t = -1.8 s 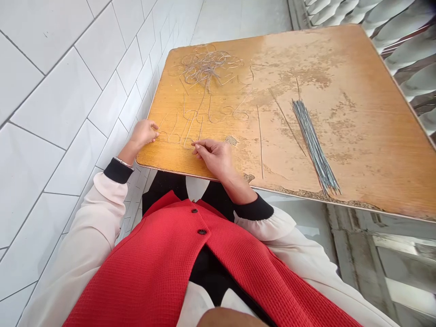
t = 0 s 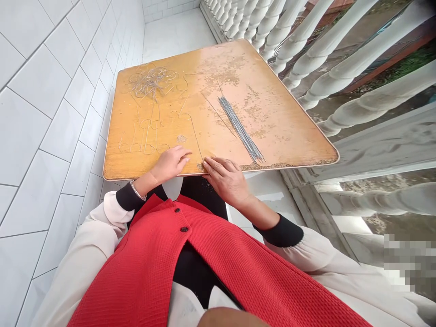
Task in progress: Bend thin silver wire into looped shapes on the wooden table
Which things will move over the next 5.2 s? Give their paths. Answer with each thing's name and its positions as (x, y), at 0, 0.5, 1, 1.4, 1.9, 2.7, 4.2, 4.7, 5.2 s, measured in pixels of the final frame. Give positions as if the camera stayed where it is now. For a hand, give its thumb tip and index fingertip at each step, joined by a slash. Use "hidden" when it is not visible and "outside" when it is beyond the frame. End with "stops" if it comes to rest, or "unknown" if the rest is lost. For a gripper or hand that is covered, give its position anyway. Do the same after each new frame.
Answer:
thin silver wire: (196, 138) (187, 128) (169, 112) (171, 111) (171, 115) (172, 114) (170, 123) (173, 127) (167, 122)
left hand: (187, 159)/(192, 156) (178, 111)/(185, 117) (160, 111)/(166, 114) (158, 111)/(165, 114) (159, 112)/(165, 113) (160, 113)/(163, 115) (170, 115)/(172, 124) (178, 123)/(178, 128) (164, 114)/(167, 116)
right hand: (205, 174)/(198, 166) (195, 139)/(188, 133) (186, 106)/(179, 113) (195, 100)/(181, 111) (190, 99)/(183, 116) (186, 104)/(183, 113) (175, 129)/(190, 131) (176, 140)/(181, 138) (172, 130)/(176, 128)

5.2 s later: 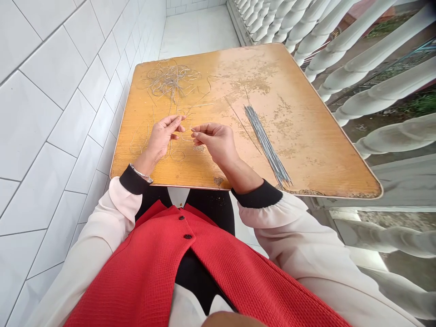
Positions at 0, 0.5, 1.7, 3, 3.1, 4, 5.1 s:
left hand: (182, 116)/(185, 118) (185, 135)/(191, 128) (189, 135)/(193, 136) (187, 135)/(183, 132) (186, 133)/(184, 134) (189, 130)/(184, 140) (189, 123)/(188, 128)
right hand: (189, 135)/(193, 132) (200, 134)/(189, 131) (193, 133)/(190, 127) (194, 136)/(192, 141) (192, 136)/(190, 142) (191, 139)/(194, 141) (194, 120)/(197, 133)

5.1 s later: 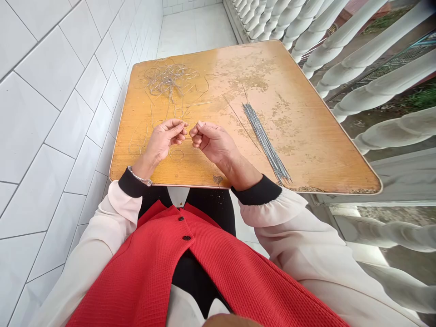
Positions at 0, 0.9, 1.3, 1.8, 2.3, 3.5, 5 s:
thin silver wire: (190, 126) (190, 128) (190, 130) (187, 131) (175, 133) (137, 148) hidden
left hand: (187, 122)/(186, 127) (187, 125)/(188, 130) (185, 117)/(187, 127) (183, 117)/(184, 127) (173, 126)/(170, 132) (135, 146)/(132, 146) (152, 147)/(154, 147)
right hand: (192, 118)/(195, 132) (189, 123)/(194, 135) (196, 116)/(193, 133) (186, 131)/(192, 138) (187, 124)/(191, 137) (181, 140)/(185, 146) (281, 134)/(273, 138)

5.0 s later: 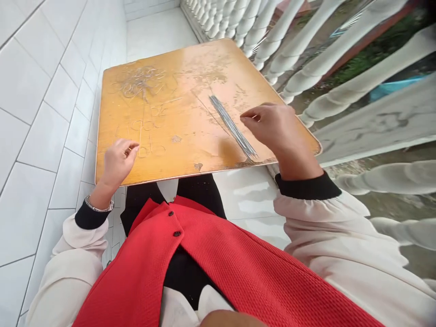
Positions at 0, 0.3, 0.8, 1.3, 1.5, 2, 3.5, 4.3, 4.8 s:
thin silver wire: (210, 113) (209, 111) (197, 143) (185, 140) (208, 137) (188, 142) (173, 145) (169, 143) (171, 148)
left hand: (135, 148)/(137, 148) (170, 137)/(174, 140) (172, 145)/(178, 145) (176, 149)/(179, 150) (181, 137)/(184, 143) (165, 123)/(173, 124) (162, 136)/(165, 146) (158, 140)/(162, 144) (167, 146)/(169, 151)
right hand: (243, 119)/(237, 124) (226, 133)/(223, 136) (201, 170)/(208, 164) (219, 165)/(216, 170) (230, 147)/(224, 154) (205, 148)/(201, 152) (180, 140)/(179, 152) (179, 140)/(176, 145) (175, 144)/(175, 149)

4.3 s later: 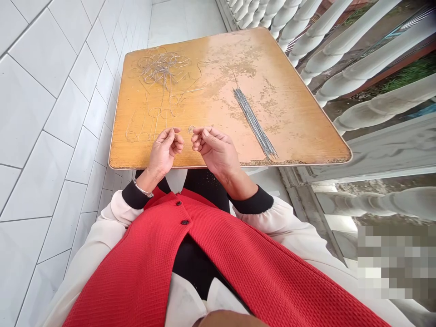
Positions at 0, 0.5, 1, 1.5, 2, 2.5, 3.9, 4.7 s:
thin silver wire: (187, 130) (189, 136) (186, 142) (185, 142) (184, 140) (179, 139) stops
left hand: (175, 127)/(179, 131) (184, 134)/(185, 139) (187, 143)/(186, 146) (182, 138)/(182, 144) (179, 145)/(181, 143) (175, 145)/(183, 148) (174, 135)/(178, 139) (173, 136)/(173, 140)
right hand: (198, 127)/(194, 133) (193, 132)/(192, 137) (190, 143)/(187, 149) (188, 142)/(184, 135) (189, 141)/(184, 139) (189, 140)/(178, 140) (184, 139)/(187, 145) (183, 138)/(185, 142)

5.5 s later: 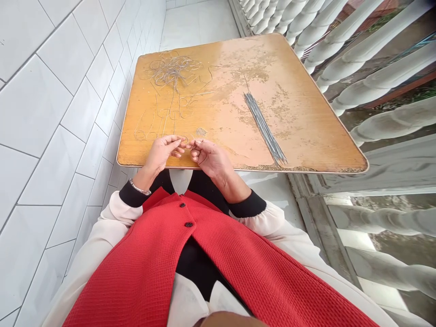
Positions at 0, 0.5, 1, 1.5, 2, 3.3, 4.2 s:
right hand: (193, 143)/(192, 144) (189, 137)/(189, 143) (192, 134)/(193, 140) (188, 140)/(190, 144) (196, 134)/(194, 140) (190, 137)/(190, 146) (188, 141)/(190, 148)

